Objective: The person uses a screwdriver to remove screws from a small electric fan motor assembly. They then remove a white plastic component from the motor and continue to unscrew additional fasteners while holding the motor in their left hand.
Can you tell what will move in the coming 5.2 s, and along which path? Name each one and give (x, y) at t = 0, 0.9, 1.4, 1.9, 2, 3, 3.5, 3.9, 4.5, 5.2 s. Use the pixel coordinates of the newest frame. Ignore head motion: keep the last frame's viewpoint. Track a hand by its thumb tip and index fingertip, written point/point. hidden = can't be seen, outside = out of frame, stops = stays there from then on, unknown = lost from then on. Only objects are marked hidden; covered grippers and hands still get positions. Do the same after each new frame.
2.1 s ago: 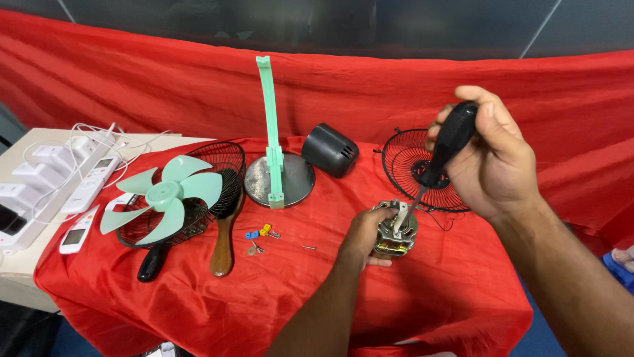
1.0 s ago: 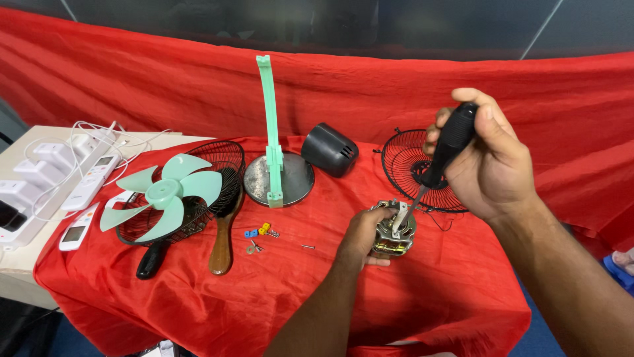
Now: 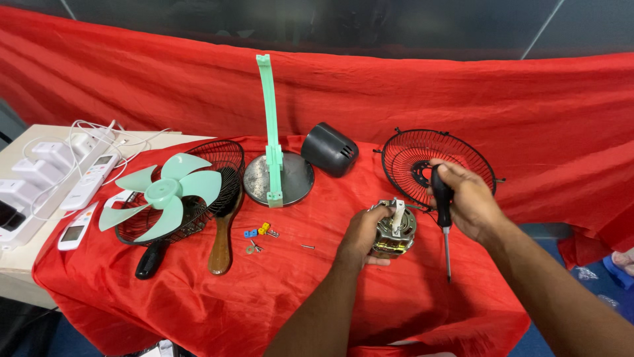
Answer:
black-handled screwdriver: (444, 218) (435, 259) stops
right hand: (444, 167)/(430, 163) (412, 231)/(414, 219) (404, 194)/(400, 195) (399, 200)/(395, 199) (399, 199)/(396, 198) (402, 203)/(394, 196) (402, 204)/(397, 199) stops

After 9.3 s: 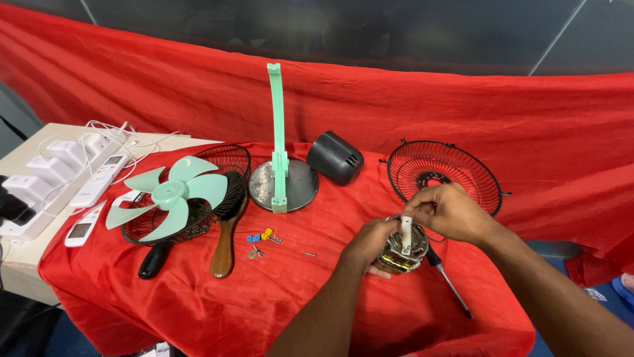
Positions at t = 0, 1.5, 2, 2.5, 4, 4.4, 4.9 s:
right hand: (411, 216)/(407, 215) (411, 216)/(418, 216) (417, 223)/(410, 218) (407, 215)/(424, 228) (410, 216)/(423, 224) (413, 224)/(422, 220) (416, 212)/(415, 210)

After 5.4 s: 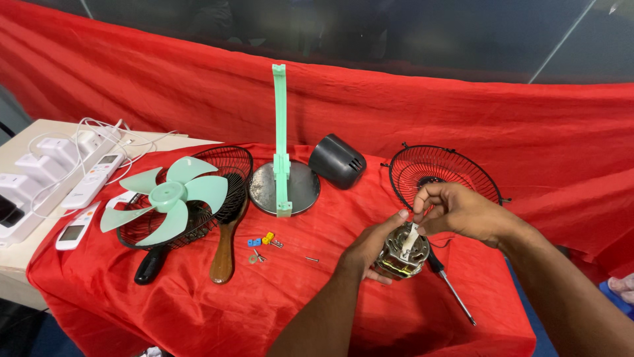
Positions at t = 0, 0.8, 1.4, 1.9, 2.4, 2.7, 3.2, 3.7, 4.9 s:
left hand: (402, 212)/(407, 232) (416, 220)/(407, 238) (416, 221)/(408, 235) (417, 221)/(409, 237) stops
right hand: (423, 231)/(419, 216) (417, 226)/(417, 218) (409, 211)/(428, 223) (422, 213)/(418, 215) (415, 217)/(431, 223) (420, 215)/(420, 214) (421, 220)/(413, 216) (417, 211)/(413, 212) (420, 222)/(430, 220)

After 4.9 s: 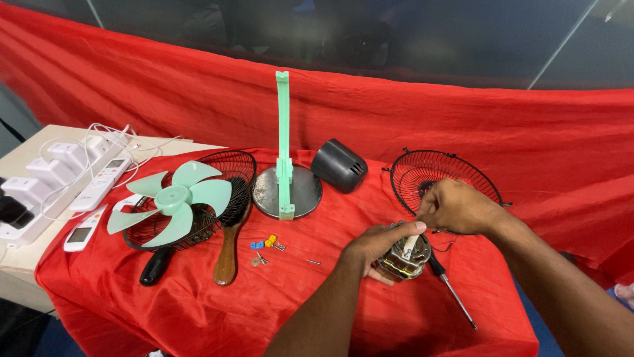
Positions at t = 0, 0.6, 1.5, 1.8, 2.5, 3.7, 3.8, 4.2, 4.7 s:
metal fan motor with white plastic arm: (404, 256) (405, 257) (402, 241) (406, 243) (404, 242) (404, 249) stops
left hand: (421, 226)/(413, 241) (416, 225)/(413, 245) (391, 199)/(407, 219) (400, 204)/(410, 223) (403, 199)/(413, 223) (398, 206)/(414, 232) (397, 207)/(414, 232) (396, 203)/(413, 234) (389, 198)/(413, 233)
right hand: (419, 225)/(429, 224) (425, 217)/(419, 219) (408, 204)/(427, 212) (416, 207)/(421, 207) (418, 202)/(415, 201) (412, 212)/(403, 207) (412, 210)/(401, 205) stops

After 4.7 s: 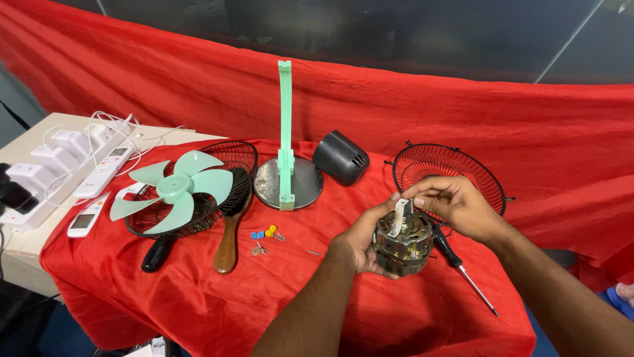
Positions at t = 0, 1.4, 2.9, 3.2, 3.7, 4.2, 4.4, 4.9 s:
metal fan motor with white plastic arm: (403, 244) (406, 250) (384, 231) (384, 232) (388, 240) stops
small silver screw: hidden (418, 199) (414, 258) (414, 258) (414, 258) hidden hidden hidden
left hand: (392, 191)/(415, 227) (395, 202)/(421, 234) (366, 204)/(389, 218) (369, 205)/(389, 219) (384, 215)/(383, 220) (368, 201)/(394, 222) (373, 200)/(399, 223) (379, 208)/(397, 227)
right hand: (416, 201)/(405, 197) (423, 194)/(416, 182) (414, 232)/(409, 224) (406, 234)/(402, 221) (404, 235)/(399, 217) (391, 240)/(390, 231) (391, 238)/(392, 229) (400, 241)/(404, 232)

